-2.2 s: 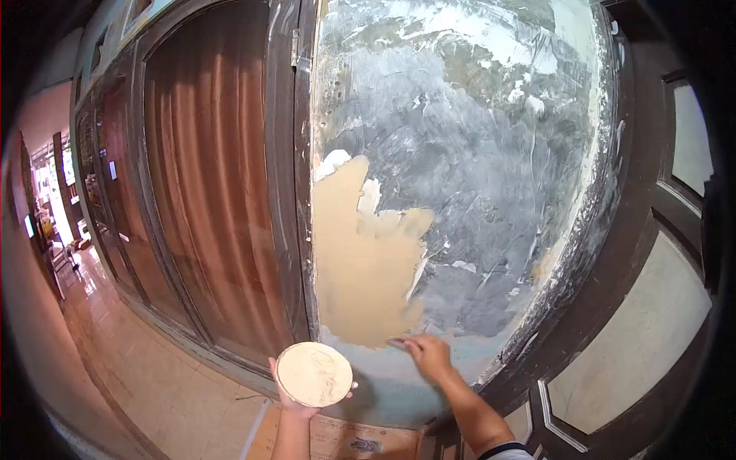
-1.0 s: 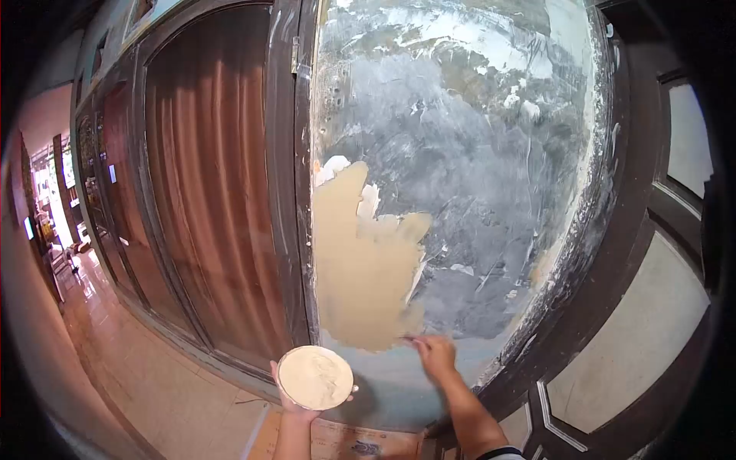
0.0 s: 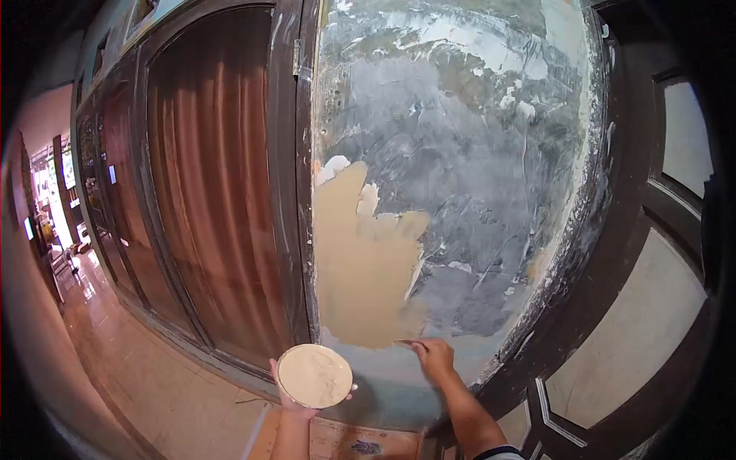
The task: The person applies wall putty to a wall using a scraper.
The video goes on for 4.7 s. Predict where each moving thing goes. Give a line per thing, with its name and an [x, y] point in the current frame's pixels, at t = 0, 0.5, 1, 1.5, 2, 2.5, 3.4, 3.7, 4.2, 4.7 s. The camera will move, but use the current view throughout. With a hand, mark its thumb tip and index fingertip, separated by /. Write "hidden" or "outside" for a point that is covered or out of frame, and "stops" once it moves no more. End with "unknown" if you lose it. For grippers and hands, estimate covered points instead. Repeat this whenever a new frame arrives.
round tub of beige putty: [314, 375] [320, 376] [340, 354] [346, 346] [339, 356] [333, 365] [301, 381] stops
left hand: [268, 359]/[324, 350] [273, 359]/[327, 349] [293, 337]/[351, 329] [299, 328]/[355, 319] unknown
right hand: [417, 344]/[419, 341] [417, 346]/[419, 344] [423, 341]/[421, 332] [413, 359]/[410, 349] [411, 362]/[407, 352] [426, 347]/[426, 342] [412, 347]/[414, 344] stops

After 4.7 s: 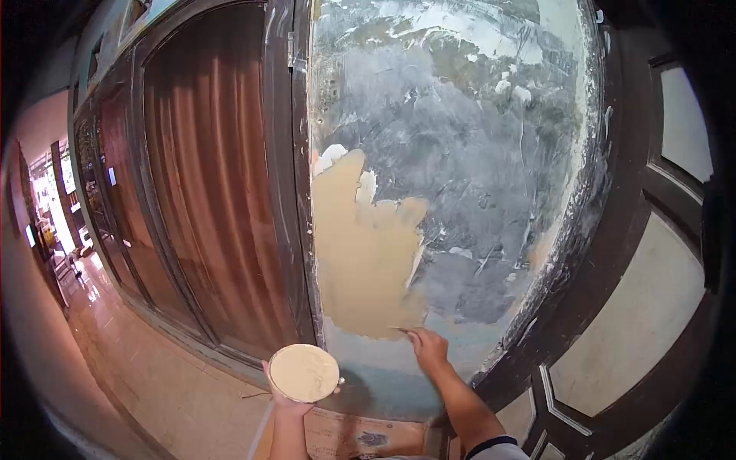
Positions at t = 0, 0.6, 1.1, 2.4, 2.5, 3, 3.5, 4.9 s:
round tub of beige putty: [304, 373] [303, 372] [306, 372] [358, 347] [360, 347] [367, 347] [347, 365] [321, 369]
red putty scraper: [403, 331] [424, 320] [427, 308] [425, 315] [428, 315] [429, 319] [434, 319] [415, 335]
left hand: [261, 361]/[315, 350] [261, 362]/[313, 350] [264, 361]/[315, 349] [307, 328]/[369, 315] [304, 326]/[368, 311] [316, 324]/[371, 314] [299, 346]/[358, 335] [275, 355]/[329, 340]
right hand: [410, 337]/[412, 335] [434, 326]/[436, 324] [436, 313]/[436, 311] [443, 340]/[430, 330] [444, 343]/[430, 333] [441, 349]/[429, 338] [447, 327]/[443, 321] [422, 335]/[423, 333]

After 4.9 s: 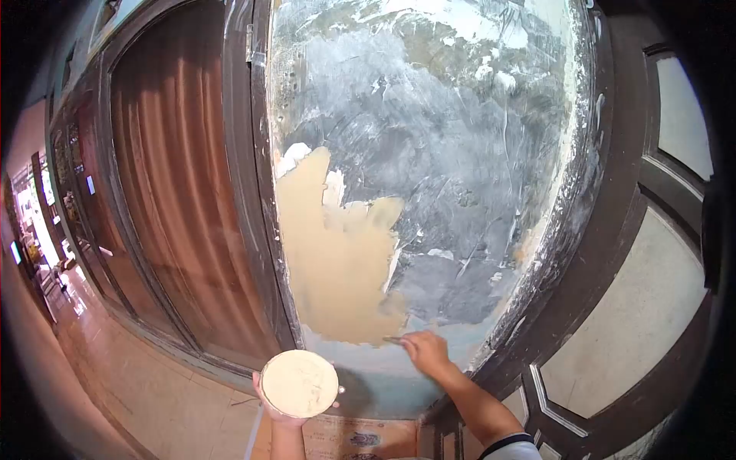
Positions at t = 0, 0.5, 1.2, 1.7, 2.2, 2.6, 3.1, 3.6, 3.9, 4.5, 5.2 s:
round tub of beige putty: [299, 383] [296, 382] [298, 381] [299, 378] [301, 380] [322, 358] [323, 350] [312, 357] [317, 361] [279, 377] [278, 378]
red putty scraper: [397, 340] [390, 347] [416, 310] [418, 295] [422, 302] [390, 333] [381, 332] [364, 338] [362, 340] [395, 339] [395, 331]
left hand: [251, 371]/[305, 353] [247, 370]/[302, 353] [250, 368]/[306, 352] [249, 366]/[306, 350] [253, 367]/[308, 351] [270, 344]/[330, 329] [268, 330]/[331, 319] [258, 333]/[325, 328] [264, 335]/[329, 332] [233, 362]/[286, 350] [234, 363]/[286, 352]
right hand: [404, 340]/[405, 338] [398, 345]/[398, 343] [424, 312]/[426, 310] [429, 298]/[429, 296] [432, 305]/[434, 302] [407, 342]/[401, 336] [391, 353]/[382, 345] [373, 361]/[365, 352] [372, 362]/[363, 353] [408, 340]/[408, 335] [406, 332]/[407, 329]

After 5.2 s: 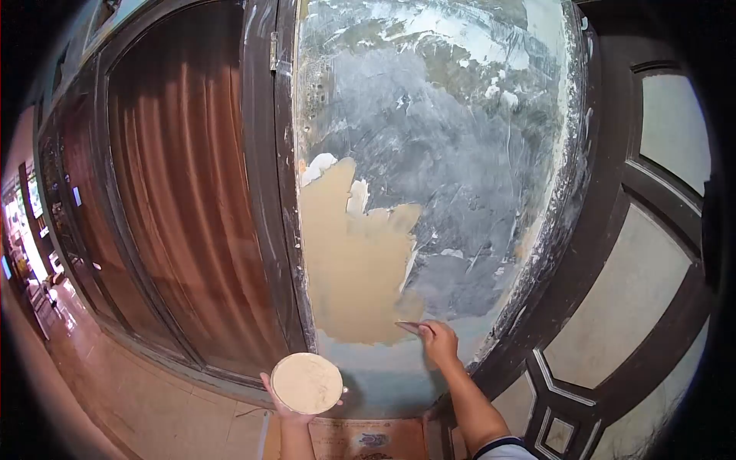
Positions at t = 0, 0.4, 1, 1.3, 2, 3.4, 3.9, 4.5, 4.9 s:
red putty scraper: [411, 328] [411, 323] [406, 336] [406, 332] [405, 333] [407, 346] [412, 345] [416, 337] [417, 335]
right hand: [421, 327]/[422, 325] [422, 325]/[423, 321] [412, 338]/[411, 334] [419, 335]/[418, 332] [412, 336]/[411, 332] [414, 346]/[414, 343] [417, 344]/[418, 342] [425, 337]/[426, 334] [428, 335]/[428, 332]

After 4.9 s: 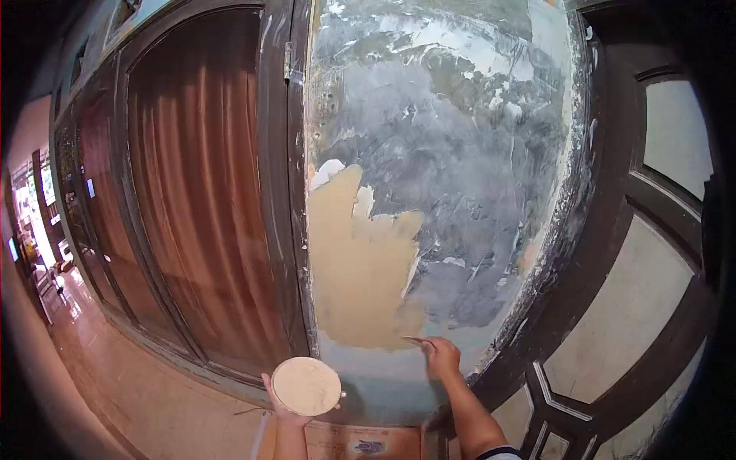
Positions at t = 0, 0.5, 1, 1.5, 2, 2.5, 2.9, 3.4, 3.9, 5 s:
round tub of beige putty: [306, 386] [332, 361] [331, 363] [328, 370] [327, 372] [325, 369] [327, 370] [309, 372] [316, 375] [322, 386]
red putty scraper: [417, 342] [398, 326] [391, 331] [377, 330] [367, 331] [368, 328] [397, 312] [411, 331] [415, 318] [401, 347]
left hand: [258, 374]/[310, 360] [280, 343]/[341, 332] [276, 341]/[343, 331] [272, 344]/[344, 339] [272, 346]/[343, 341] [271, 344]/[338, 336] [272, 346]/[339, 337] [255, 353]/[315, 336] [261, 363]/[322, 343] [268, 377]/[326, 354]
right hand: [428, 342]/[429, 339] [417, 339]/[410, 331] [407, 361]/[390, 349] [397, 363]/[376, 350] [382, 354]/[369, 344] [385, 350]/[374, 340] [414, 320]/[412, 314] [418, 326]/[419, 324] [424, 319]/[424, 317] [409, 344]/[408, 341]

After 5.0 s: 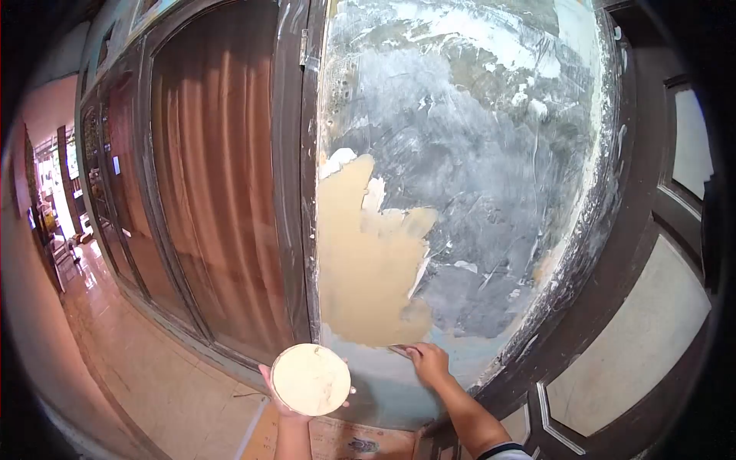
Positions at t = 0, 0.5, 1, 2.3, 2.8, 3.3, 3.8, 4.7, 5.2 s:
round tub of beige putty: [311, 379] [310, 381] [310, 381] [309, 383] [307, 384] [310, 384] [322, 378] [347, 368] [345, 376]
red putty scraper: [403, 350] [404, 349] [405, 348] [410, 344] [416, 343] [422, 342] [438, 311] [400, 349] [389, 359]
left hand: [258, 362]/[319, 347] [257, 365]/[317, 348] [258, 365]/[318, 350] [257, 368]/[316, 351] [256, 372]/[314, 355] [260, 368]/[319, 353] [271, 363]/[330, 351] [299, 341]/[363, 340] [302, 346]/[360, 347]
right hand: [411, 348]/[410, 344] [409, 349]/[410, 347] [411, 350]/[411, 348] [422, 343]/[423, 340] [426, 344]/[427, 341] [433, 343]/[434, 341] [456, 316]/[454, 311] [403, 373]/[399, 364] [392, 382]/[388, 373]

